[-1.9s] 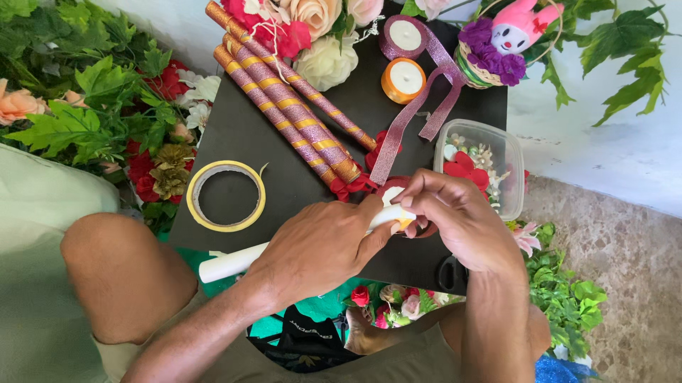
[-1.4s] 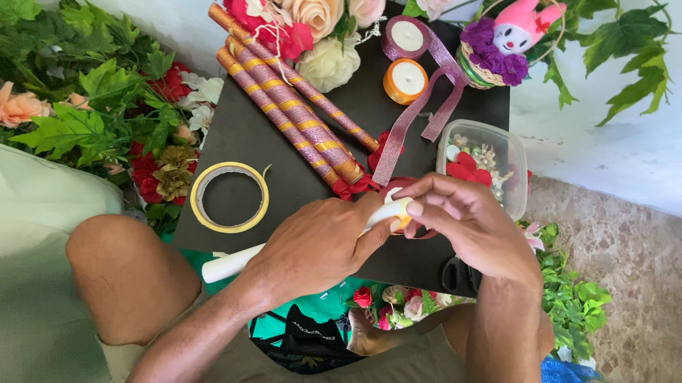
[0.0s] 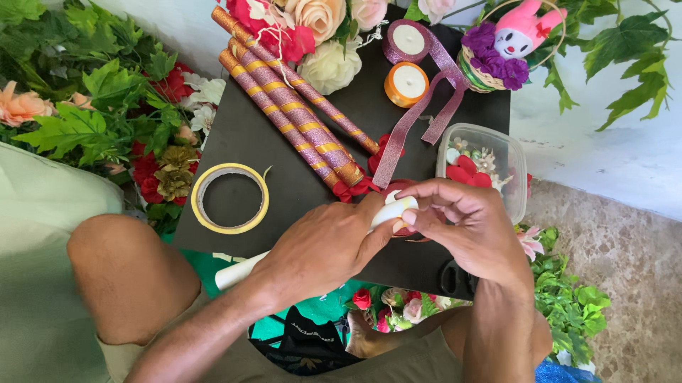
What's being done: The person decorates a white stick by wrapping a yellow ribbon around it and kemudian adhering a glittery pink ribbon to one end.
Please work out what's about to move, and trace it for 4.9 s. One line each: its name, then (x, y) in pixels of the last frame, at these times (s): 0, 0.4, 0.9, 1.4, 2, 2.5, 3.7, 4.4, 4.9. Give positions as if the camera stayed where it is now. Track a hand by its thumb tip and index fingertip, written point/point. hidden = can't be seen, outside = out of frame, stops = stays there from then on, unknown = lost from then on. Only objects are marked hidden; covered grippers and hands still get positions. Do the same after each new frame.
white stick: (317, 242) (333, 242) (341, 241) (342, 244) (345, 248) (344, 252) (352, 239) (355, 245) (361, 232)
yellow satin ribbon strip: (403, 229) (401, 232) (404, 232) (408, 233) (410, 233) (410, 234) (411, 228) (416, 231) (419, 229)
left hand: (393, 229)/(387, 204) (395, 195)/(379, 231) (388, 171)/(391, 224) (388, 168)/(385, 222) (387, 167)/(380, 224) (384, 166)/(375, 225) (382, 160)/(374, 225) (383, 165)/(372, 230) (395, 177)/(389, 233)
right hand: (405, 217)/(398, 202) (398, 217)/(402, 191) (389, 202)/(388, 211) (396, 201)/(387, 208) (398, 201)/(392, 213) (388, 202)/(378, 196) (396, 198)/(391, 205) (398, 198)/(387, 197) (404, 194)/(395, 193)

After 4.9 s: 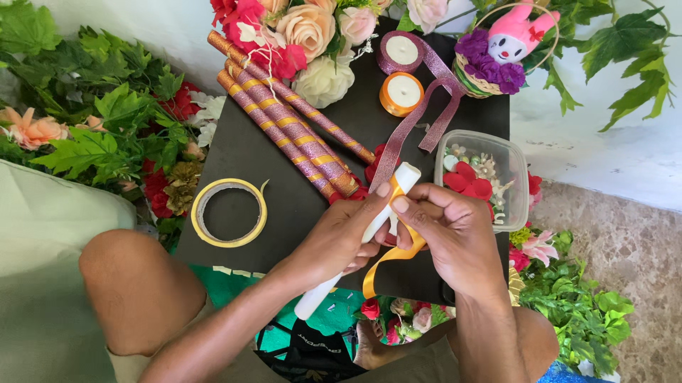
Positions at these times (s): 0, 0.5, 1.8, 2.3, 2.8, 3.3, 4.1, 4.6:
yellow satin ribbon strip: (415, 237) (406, 234) (415, 244) (410, 234) (404, 227) stops
left hand: (388, 187)/(385, 242) (371, 169)/(372, 232) (374, 174)/(367, 238) (383, 179)/(381, 237) (369, 166)/(370, 227) (367, 165)/(368, 228) (372, 167)/(364, 229) (372, 172)/(361, 232)
right hand: (398, 203)/(389, 202) (392, 208)/(385, 212) (389, 210)/(378, 207) (392, 200)/(385, 200) (389, 200)/(385, 208) (387, 201)/(383, 211) stops

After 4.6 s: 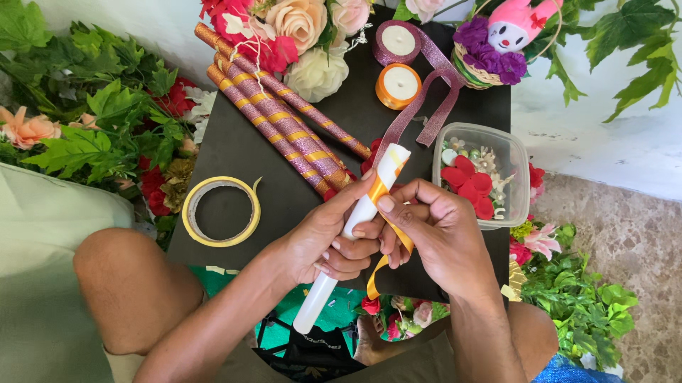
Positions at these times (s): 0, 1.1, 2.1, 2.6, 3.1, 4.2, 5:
white stick: (351, 239) (359, 224) (354, 229) (358, 233) (363, 220) (355, 220) (356, 222)
left hand: (366, 169)/(356, 231) (378, 175)/(373, 235) (369, 167)/(362, 233) (373, 173)/(361, 237) (382, 180)/(377, 237) (366, 165)/(362, 227) (367, 166)/(360, 228)
right hand: (381, 204)/(377, 211) (388, 197)/(378, 195) (385, 202)/(379, 211) (385, 205)/(375, 206) (389, 197)/(379, 200) (384, 201)/(377, 208) (382, 201)/(377, 208)

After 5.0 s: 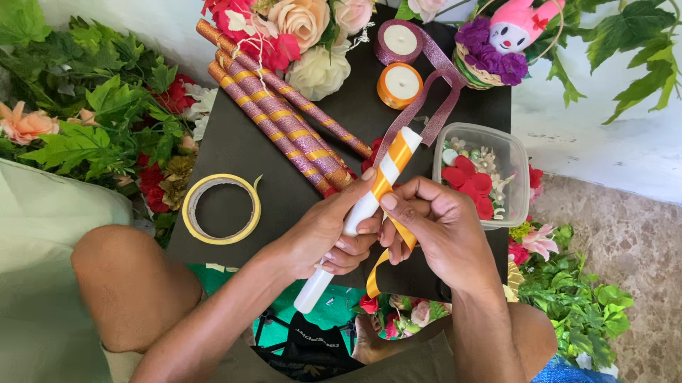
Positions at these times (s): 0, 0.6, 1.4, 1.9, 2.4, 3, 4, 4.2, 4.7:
white stick: (357, 220) (361, 223) (358, 206) (361, 210) (363, 218) (371, 204) (365, 202) (366, 205) (375, 201)
yellow satin ribbon strip: (393, 218) (397, 219) (392, 215) (392, 215) (390, 213) (397, 213) (385, 206) (385, 208) (393, 204)
left hand: (369, 165)/(361, 227) (373, 166)/(367, 235) (369, 162)/(364, 223) (370, 165)/(364, 226) (371, 168)/(359, 233) (379, 176)/(373, 234) (363, 161)/(359, 227) (368, 163)/(359, 230) (376, 167)/(384, 232)
right hand: (383, 200)/(378, 207) (384, 202)/(375, 203) (383, 196)/(377, 203) (383, 198)/(378, 207) (383, 204)/(373, 203) (388, 194)/(381, 192) (381, 195)/(377, 203) (380, 199)/(373, 192) (388, 196)/(380, 195)

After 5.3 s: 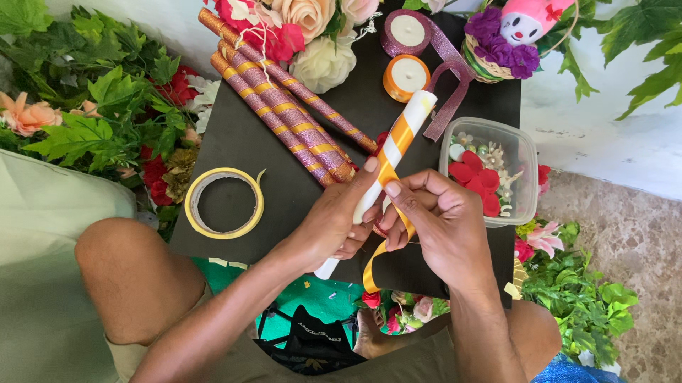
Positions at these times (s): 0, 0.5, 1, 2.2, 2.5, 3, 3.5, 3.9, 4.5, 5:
white stick: (374, 186) (375, 189) (376, 195) (373, 181) (373, 183) (374, 186) (378, 191) (389, 178) (380, 175) (380, 176)
left hand: (374, 157)/(368, 218) (374, 156)/(367, 219) (376, 160)/(362, 224) (375, 156)/(367, 215) (374, 153)/(365, 213) (376, 154)/(363, 217) (375, 160)/(362, 222) (385, 171)/(384, 226) (374, 160)/(373, 216) (374, 154)/(370, 216)

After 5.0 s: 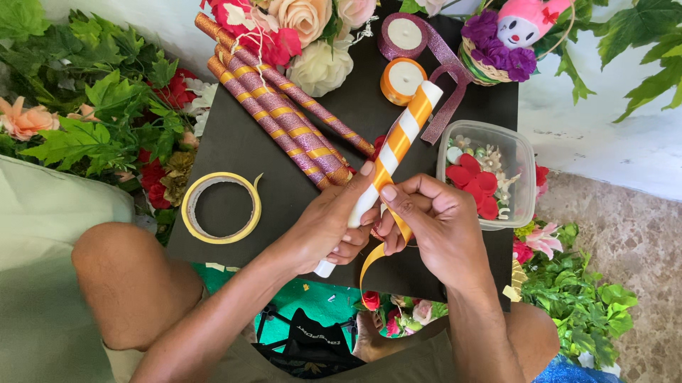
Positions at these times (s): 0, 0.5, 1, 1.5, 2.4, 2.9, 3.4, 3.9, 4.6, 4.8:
left hand: (371, 159)/(367, 220) (366, 158)/(364, 221) (372, 161)/(369, 228) (386, 167)/(383, 225) (363, 159)/(365, 221) (372, 162)/(359, 228) (374, 168)/(384, 229) (370, 163)/(365, 220) (367, 161)/(359, 222) (371, 163)/(358, 225)
right hand: (386, 191)/(381, 203) (383, 193)/(378, 202) (385, 197)/(376, 198) (386, 190)/(378, 187) (383, 191)/(378, 200) (380, 196)/(372, 191) (386, 193)/(377, 191) (380, 193)/(373, 197) (379, 194)/(376, 196) (377, 198)/(369, 191)

